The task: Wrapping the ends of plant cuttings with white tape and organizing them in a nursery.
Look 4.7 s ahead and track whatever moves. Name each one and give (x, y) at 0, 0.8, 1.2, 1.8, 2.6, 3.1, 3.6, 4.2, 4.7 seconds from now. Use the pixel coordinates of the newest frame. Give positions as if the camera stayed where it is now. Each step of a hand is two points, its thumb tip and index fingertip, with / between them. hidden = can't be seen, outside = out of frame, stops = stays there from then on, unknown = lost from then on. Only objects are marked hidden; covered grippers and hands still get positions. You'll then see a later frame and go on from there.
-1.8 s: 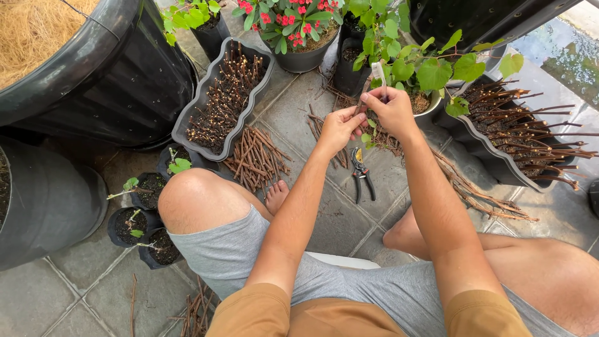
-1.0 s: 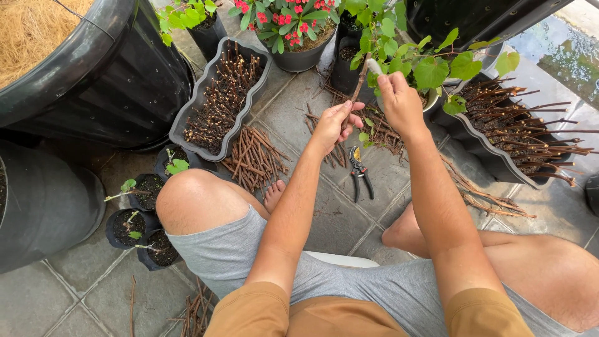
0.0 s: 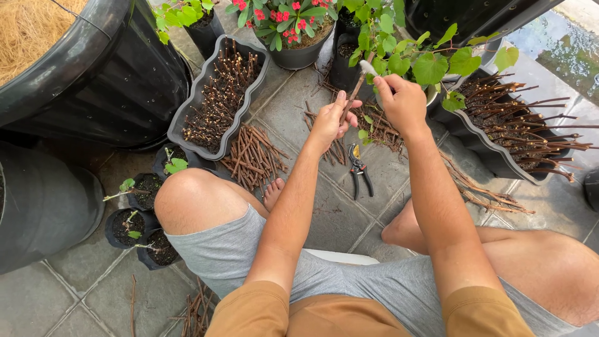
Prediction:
toothbrush with white head and purple handle: (380, 81) (363, 102) (381, 82) (367, 100) (349, 111) (341, 130) (345, 117) (351, 105) (365, 96)
long brown vine cutting: (354, 94) (346, 89) (353, 95) (349, 88) (327, 105) (311, 99) (316, 93) (315, 80) (340, 68)
left hand: (343, 92)/(361, 103) (344, 100)/(346, 91) (354, 105)/(356, 93) (346, 100)/(347, 97) (321, 91)/(333, 93) (303, 84)/(314, 86) (310, 79)/(323, 82) (308, 74)/(322, 71) (342, 102)/(343, 87)
right hand: (375, 79)/(378, 85) (359, 101)/(360, 109) (378, 79)/(377, 88) (363, 96)/(364, 107) (343, 111)/(346, 117) (341, 131)/(345, 138) (341, 119)/(342, 122) (331, 129)/(334, 125) (340, 111)/(347, 105)

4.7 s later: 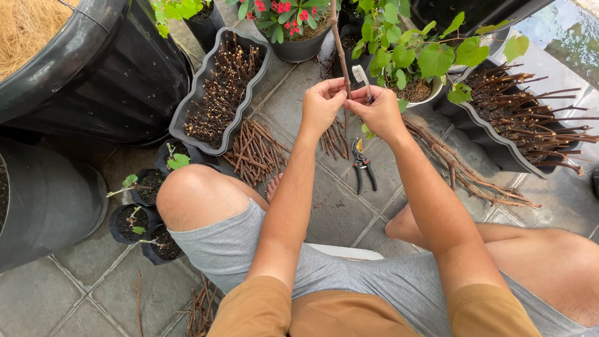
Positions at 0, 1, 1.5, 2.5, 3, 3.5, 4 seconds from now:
long brown vine cutting: (342, 58) (329, 62) (336, 62) (339, 61) (334, 63) (336, 61) (360, 65)
left hand: (343, 93)/(344, 78) (343, 101)/(342, 91) (345, 97)/(344, 89) (346, 98)/(344, 90) (337, 98)/(336, 90) (343, 83)/(343, 76) (356, 95)/(353, 90)
right hand: (342, 103)/(349, 96) (344, 111)/(347, 105) (342, 109)/(347, 103) (343, 109)/(347, 101) (342, 111)/(345, 104) (343, 109)/(345, 103) (349, 110)/(352, 108)

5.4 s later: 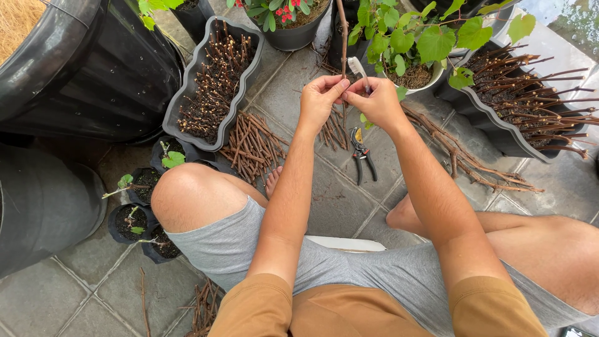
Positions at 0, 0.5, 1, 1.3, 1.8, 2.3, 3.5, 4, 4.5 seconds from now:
toothbrush with white head and purple handle: (365, 79) (386, 61) (403, 56) (410, 53) (403, 55) (411, 52) stops
long brown vine cutting: (343, 53) (357, 52) (374, 52) (382, 51) (380, 51) (391, 47) (387, 45) (387, 39) (385, 39)
left hand: (348, 80)/(345, 76) (354, 87)/(350, 84) (362, 96)/(364, 96) (363, 99)/(372, 103) (352, 87)/(358, 93) (352, 90)/(351, 84) (348, 89)/(353, 85) (356, 94)/(358, 87) (359, 97)/(358, 86)
right hand: (347, 96)/(348, 93) (355, 74)/(363, 62) (367, 66)/(369, 61) (378, 58)/(377, 51) (377, 59)/(372, 49) (389, 50)/(387, 43) (387, 46)/(385, 35) (379, 50)/(387, 40) (380, 50)/(380, 40)

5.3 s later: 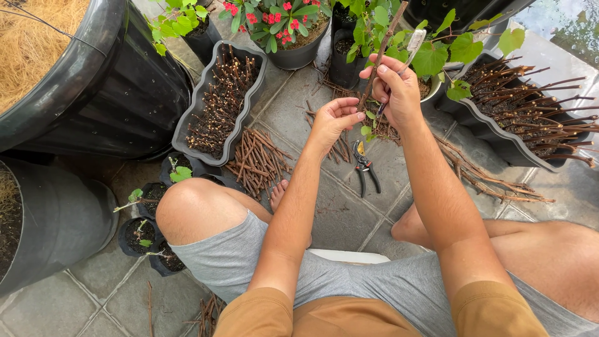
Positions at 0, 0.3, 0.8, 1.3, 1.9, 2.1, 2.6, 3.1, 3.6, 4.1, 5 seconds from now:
toothbrush with white head and purple handle: (404, 67) (407, 66) (404, 66) (401, 67) (354, 100) (353, 105) (362, 102) (360, 108) (340, 134) (341, 133) (381, 70)
long brown vine cutting: (379, 58) (379, 57) (375, 57) (365, 64) (328, 96) (295, 130) hidden hidden hidden hidden hidden
left hand: (363, 115)/(359, 101) (363, 116)/(359, 101) (362, 112)/(360, 103) (356, 108)/(363, 100) (327, 105)/(326, 100) (298, 130)/(293, 129) (258, 153)/(257, 151) (261, 160)/(262, 156) (294, 146)/(289, 137) (303, 156)/(295, 149) (336, 62)/(331, 51)
right hand: (379, 67)/(370, 57) (381, 70)/(372, 57) (377, 69)/(369, 58) (365, 73)/(366, 62) (336, 121)/(338, 113) (339, 127)/(340, 117) (348, 122)/(349, 112) (349, 125)/(348, 119) (344, 139)/(338, 135) (346, 140)/(340, 133) (354, 94)/(349, 79)

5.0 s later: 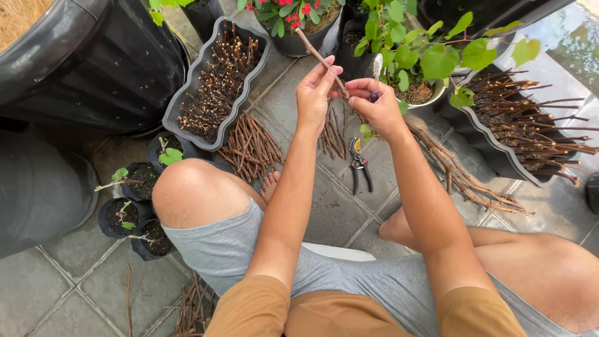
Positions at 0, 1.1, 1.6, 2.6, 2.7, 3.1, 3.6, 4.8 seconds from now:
toothbrush with white head and purple handle: (376, 82) (386, 105) (369, 86) (372, 99) (364, 108) (372, 93) (372, 98) (370, 111)
slightly bent brown vine cutting: (323, 63) (340, 76) (342, 87) (345, 97) (341, 94) (345, 95) (347, 97) (350, 96)
left hand: (336, 69)/(334, 58) (343, 81)/(343, 67) (338, 90)/(344, 79) (343, 97)/(351, 85) (338, 96)/(347, 84) (344, 97)/(349, 84) (344, 96)/(350, 90) (345, 102)/(352, 91)
right hand: (349, 101)/(346, 86) (362, 111)/(355, 108) (369, 91)/(365, 86) (373, 99)/(368, 95) (364, 107)/(361, 103) (371, 95)/(372, 89) (373, 98)/(371, 94) (370, 115)/(368, 109)

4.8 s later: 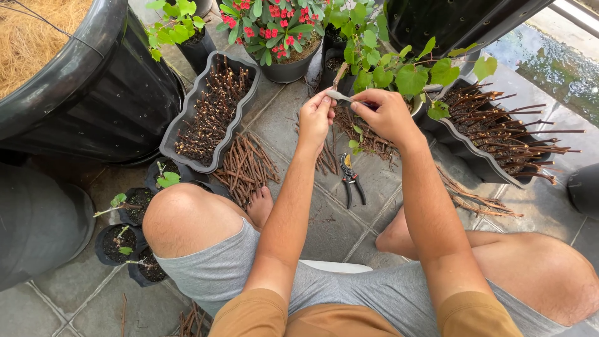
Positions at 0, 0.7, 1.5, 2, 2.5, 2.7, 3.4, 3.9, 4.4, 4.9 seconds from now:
toothbrush with white head and purple handle: (353, 101) (352, 90) (402, 77) (416, 75) (370, 95) (371, 92) (385, 85) (378, 92) (367, 93) (370, 92)
slightly bent brown vine cutting: (332, 92) (333, 93) (359, 100) (353, 96) (323, 81) (331, 83) (353, 87) (333, 86) (321, 79) (322, 81)
left hand: (329, 98)/(334, 87) (332, 95)/(337, 85) (351, 104)/(354, 104) (321, 90)/(319, 85) (329, 90)/(334, 79) (331, 91)/(335, 83) (348, 100)/(353, 94) (331, 93)/(335, 85) (329, 89)/(324, 79) (331, 90)/(323, 80)
right hand: (354, 105)/(352, 100) (351, 93)/(353, 87) (374, 79)/(375, 78) (383, 73)/(386, 73) (345, 108)/(348, 108) (348, 102)/(351, 101) (358, 90)/(359, 91) (358, 88)/(355, 102) (343, 109)/(346, 99) (343, 106)/(348, 98)

